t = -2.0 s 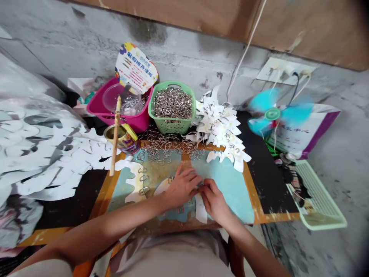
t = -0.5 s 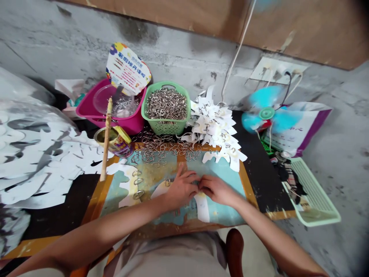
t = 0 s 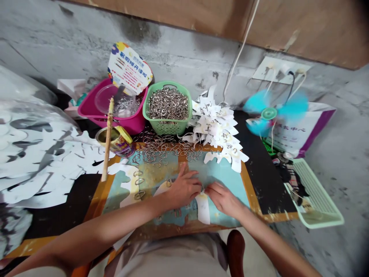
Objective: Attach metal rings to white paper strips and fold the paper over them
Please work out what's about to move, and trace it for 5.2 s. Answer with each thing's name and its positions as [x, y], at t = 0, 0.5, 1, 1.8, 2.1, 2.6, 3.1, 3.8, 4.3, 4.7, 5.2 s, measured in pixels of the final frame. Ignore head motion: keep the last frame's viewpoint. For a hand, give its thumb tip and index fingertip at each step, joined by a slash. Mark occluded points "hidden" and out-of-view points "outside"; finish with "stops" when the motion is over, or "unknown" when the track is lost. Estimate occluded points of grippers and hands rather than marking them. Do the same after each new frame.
white notched paper strip with metal rings: [193, 191] [194, 191] [195, 191] [195, 191] [197, 192] [197, 194] [196, 195] stops
left hand: [198, 190]/[198, 194] [197, 191]/[201, 194] [199, 192]/[200, 193] [197, 192]/[203, 193] [197, 195]/[204, 191] [201, 189]/[201, 192] [199, 189]/[200, 188] [197, 195]/[201, 193] [200, 190]/[206, 191] [192, 193]/[201, 192] [199, 193]/[197, 197]
right hand: [210, 195]/[204, 195] [215, 194]/[206, 190] [210, 194]/[204, 193] [214, 201]/[205, 193] [211, 198]/[206, 188] [211, 199]/[206, 190] [210, 204]/[201, 197] [210, 204]/[201, 197] [210, 204]/[201, 196] [211, 199]/[206, 197] [205, 194]/[203, 196]

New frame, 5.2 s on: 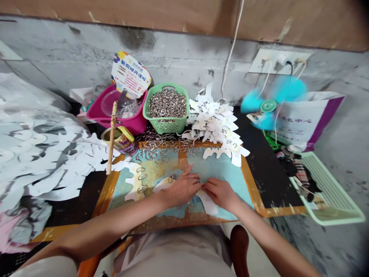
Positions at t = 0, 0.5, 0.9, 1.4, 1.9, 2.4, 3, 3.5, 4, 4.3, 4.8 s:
white notched paper strip with metal rings: [195, 191] [195, 191] [193, 189] [191, 187] [193, 191] [193, 194] [193, 186] [194, 186] [195, 186] [195, 186] [204, 193]
left hand: [198, 187]/[196, 191] [197, 185]/[197, 190] [192, 195]/[198, 195] [191, 203]/[197, 194] [194, 189]/[194, 185] [196, 189]/[192, 195] [194, 179]/[189, 189] [195, 178]/[190, 187] [195, 180]/[191, 186] [196, 181]/[192, 187] [204, 194]/[199, 174]
right hand: [205, 188]/[203, 191] [204, 187]/[204, 189] [207, 196]/[203, 196] [209, 186]/[208, 186] [201, 188]/[203, 191] [204, 184]/[203, 187] [196, 181]/[205, 187] [201, 180]/[204, 185] [204, 181]/[201, 182] [206, 175]/[202, 177] [212, 182]/[214, 177]

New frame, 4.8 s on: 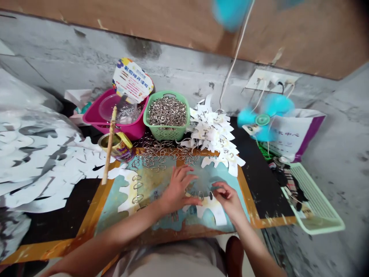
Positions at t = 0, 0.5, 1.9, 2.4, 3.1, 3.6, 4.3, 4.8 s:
white notched paper strip with metal rings: [203, 205] [210, 206] [184, 187] [181, 187] [185, 196] [188, 198] [190, 199] [191, 199]
left hand: [204, 206]/[198, 185] [208, 209]/[206, 212] [186, 191]/[183, 190] [183, 191]/[179, 190] [164, 215]/[158, 197] [188, 193]/[192, 185] [188, 195]/[189, 201] [188, 196]/[191, 196]
right hand: [211, 193]/[213, 188] [227, 203]/[226, 196] [191, 188]/[189, 188] [188, 190]/[184, 188] [190, 191]/[189, 197] [192, 194]/[190, 199] [194, 193]/[193, 198] [200, 196]/[193, 193]

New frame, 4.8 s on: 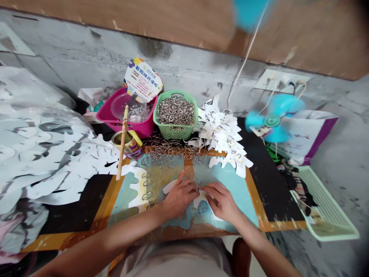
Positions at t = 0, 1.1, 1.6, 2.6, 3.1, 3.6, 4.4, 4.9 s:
white notched paper strip with metal rings: [199, 197] [198, 199] [198, 197] [197, 197] [197, 199] [199, 196] [202, 205] [200, 195]
left hand: [195, 195]/[199, 195] [195, 199]/[201, 196] [196, 188]/[204, 187] [196, 195]/[198, 193] [193, 197]/[194, 197] [193, 207]/[197, 199] [206, 205]/[195, 208] [187, 183]/[192, 181]
right hand: [208, 195]/[201, 192] [207, 200]/[202, 189] [207, 200]/[203, 188] [202, 197]/[201, 198] [205, 197]/[201, 198] [208, 188]/[205, 185] [205, 202]/[209, 203] [211, 194]/[213, 199]

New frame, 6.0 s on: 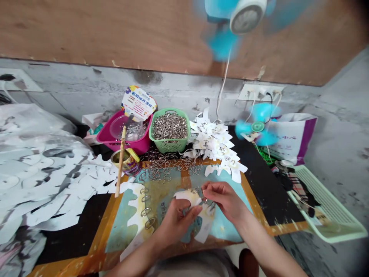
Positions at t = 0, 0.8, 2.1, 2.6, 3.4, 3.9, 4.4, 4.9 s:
white notched paper strip with metal rings: [199, 204] [193, 194] [193, 195] [191, 193] [189, 191] [188, 194] [186, 195] [189, 193]
left hand: [202, 206]/[181, 218] [197, 202]/[182, 215] [195, 191]/[182, 202] [196, 197]/[181, 206] [191, 187]/[180, 204] [184, 185]/[178, 203] [185, 186]/[175, 207] [184, 194]/[184, 197]
right hand: [203, 193]/[209, 201] [201, 195]/[198, 196] [199, 191]/[193, 191] [195, 187]/[197, 188] [203, 184]/[199, 178] [193, 194]/[197, 200] [189, 196]/[195, 207] [194, 193]/[198, 203]

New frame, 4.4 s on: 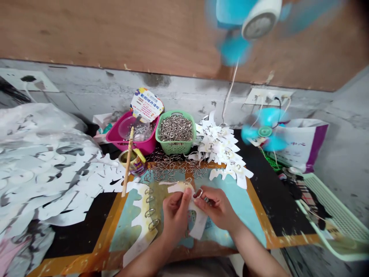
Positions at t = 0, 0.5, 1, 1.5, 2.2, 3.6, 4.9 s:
white notched paper strip with metal rings: [193, 198] [195, 196] [200, 199] [190, 207] [190, 189] [195, 198] [197, 212]
left hand: [192, 189]/[180, 210] [191, 197]/[190, 200] [201, 199]/[191, 215] [192, 211]/[192, 196] [190, 192]/[186, 191] [192, 224]/[196, 203] [194, 210]/[198, 214]
right hand: [196, 199]/[201, 211] [201, 196]/[204, 207] [203, 187]/[201, 194] [198, 191]/[201, 199] [201, 197]/[197, 187] [210, 199]/[206, 204] [203, 212]/[199, 213]

